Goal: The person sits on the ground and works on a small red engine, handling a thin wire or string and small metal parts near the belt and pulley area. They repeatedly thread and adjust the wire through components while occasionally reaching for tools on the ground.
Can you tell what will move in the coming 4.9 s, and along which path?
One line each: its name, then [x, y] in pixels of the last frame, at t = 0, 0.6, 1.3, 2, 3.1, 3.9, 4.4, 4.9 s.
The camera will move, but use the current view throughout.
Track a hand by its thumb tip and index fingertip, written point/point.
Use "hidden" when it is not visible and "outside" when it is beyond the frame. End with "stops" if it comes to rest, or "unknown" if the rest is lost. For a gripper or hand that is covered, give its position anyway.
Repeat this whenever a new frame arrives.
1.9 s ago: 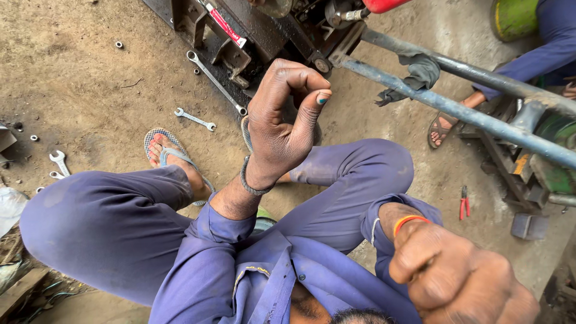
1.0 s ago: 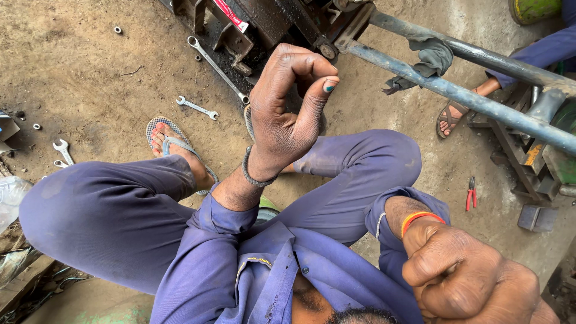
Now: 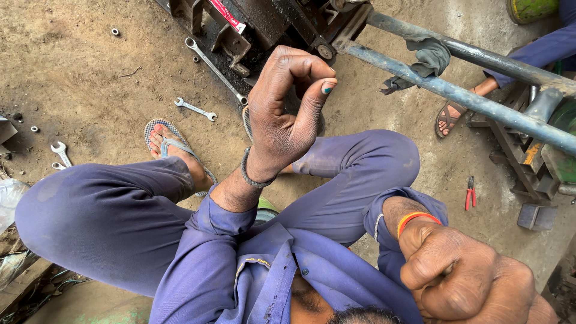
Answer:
left hand: [335, 81]/[326, 75] [333, 80]/[325, 73] [335, 81]/[326, 72] [335, 79]/[327, 69] [332, 83]/[321, 72] [345, 97]/[337, 81] [357, 56]/[358, 27] outside
right hand: [419, 202]/[454, 258] [416, 206]/[460, 258] [412, 214]/[442, 262] [407, 208]/[443, 255] [423, 302]/[456, 312] [375, 97]/[379, 98] [343, 37]/[341, 38] outside

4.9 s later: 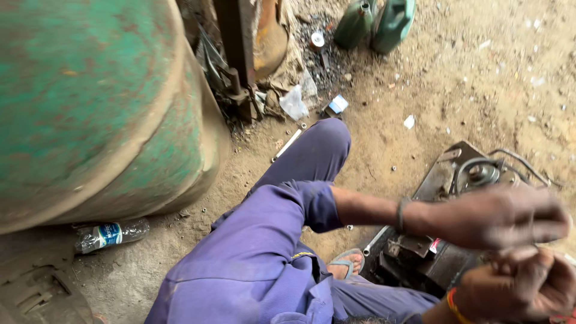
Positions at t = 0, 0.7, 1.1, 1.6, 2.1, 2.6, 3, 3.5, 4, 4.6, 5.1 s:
thin copper wire: hidden hidden [470, 246] [480, 229] hidden hidden hidden [460, 222] [448, 218] [484, 243] [471, 239]
left hand: [557, 240]/[556, 228] [545, 250]/outside [466, 242]/[472, 242] [476, 177]/[473, 181] [451, 181]/[455, 181] [457, 185]/[456, 187] [459, 178]/[461, 178] [456, 217]/[462, 216] [445, 207]/[447, 208] [476, 238]/[484, 234] [488, 213]/[490, 210]
right hand: [553, 256]/[540, 251] [516, 234]/[507, 233] [481, 244]/[471, 240] [477, 232]/[476, 227] [438, 217]/[450, 186] [444, 184]/[493, 172] [460, 209]/[508, 209] [453, 229]/[464, 224] [449, 233]/[456, 227] [481, 240]/[483, 239] [475, 242]/[478, 244]

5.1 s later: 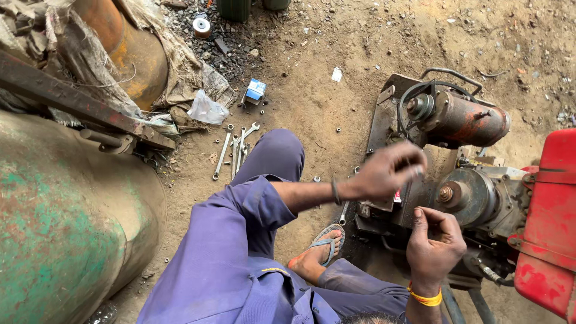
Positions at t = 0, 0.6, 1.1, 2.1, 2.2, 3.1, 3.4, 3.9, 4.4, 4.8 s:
thin copper wire: [415, 206] [412, 209] [420, 210] [420, 200] [417, 201] [416, 200] [415, 206] [418, 213] [421, 219] [415, 216]
left hand: [422, 176]/[423, 171] [420, 189]/[423, 185] [416, 205]/[418, 202] [411, 204]/[416, 195] [414, 200]/[418, 196] [411, 198]/[413, 197] [411, 199]/[412, 198] [415, 207]/[417, 206] [407, 180]/[409, 177] [406, 212]/[409, 206]
right hand: [420, 208]/[423, 208] [419, 214]/[418, 211] [417, 214]/[418, 208] [420, 202]/[423, 199] [417, 203]/[419, 199] [417, 208]/[421, 202] [415, 210]/[419, 209] [417, 218]/[415, 221] [428, 222]/[424, 224] [419, 219]/[416, 222]

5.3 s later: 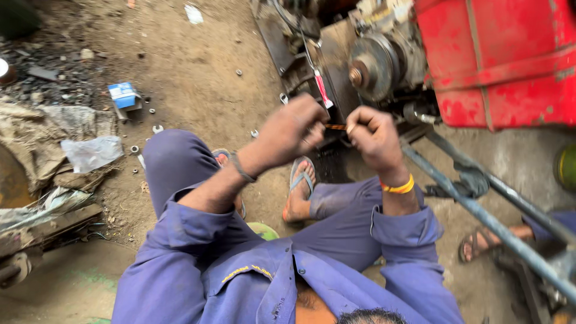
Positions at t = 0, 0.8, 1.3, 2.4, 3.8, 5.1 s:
thin copper wire: [336, 127] [340, 120] [363, 111] [351, 113] [350, 117] [351, 121]
left hand: [320, 129]/[320, 118] [326, 121]/[335, 114] unknown
right hand: [351, 127]/[350, 132] [347, 121]/[351, 125] [365, 113]/[367, 118] [355, 113]/[356, 118] [353, 119]/[354, 124] [354, 122]/[355, 128]

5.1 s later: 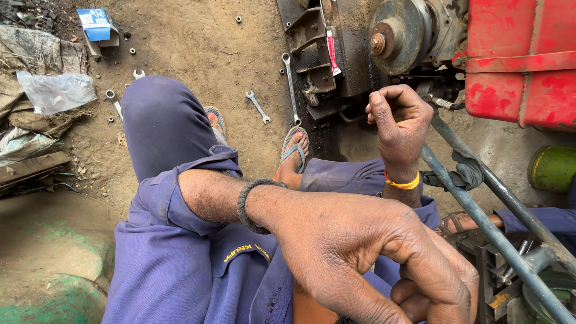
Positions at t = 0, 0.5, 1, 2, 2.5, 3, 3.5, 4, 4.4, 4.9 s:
thin copper wire: [370, 92] [360, 91] [350, 91] [347, 76] [360, 76] [350, 87] stops
right hand: [374, 93]/[373, 100] [370, 92]/[373, 94] [351, 103]/[353, 93] [353, 85]/[338, 75] [363, 83]/[348, 72] [359, 93]/[345, 80] [363, 91]/[348, 78] [376, 92]/[363, 77] [375, 91]/[363, 75] [359, 94]/[355, 81]

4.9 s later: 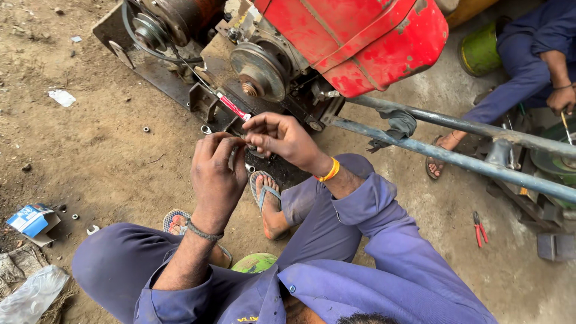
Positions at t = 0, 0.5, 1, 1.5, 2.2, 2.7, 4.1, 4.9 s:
thin copper wire: [245, 138] [246, 142] [258, 128] [249, 141] [262, 151] [256, 144] [237, 144] [254, 143]
left hand: [244, 149]/[240, 143] [244, 149]/[242, 143] [247, 151]/[245, 144] [250, 149]/[247, 143] [259, 156]/[257, 153] [259, 152]/[252, 144] [241, 144]/[237, 142] [256, 154]/[251, 151]
right hand: [254, 140]/[247, 130] [252, 146]/[251, 138] [266, 122]/[265, 120] [254, 141]/[253, 138] [267, 122]/[270, 126] [257, 139]/[262, 140] [246, 151]/[243, 144] [249, 134]/[250, 132]

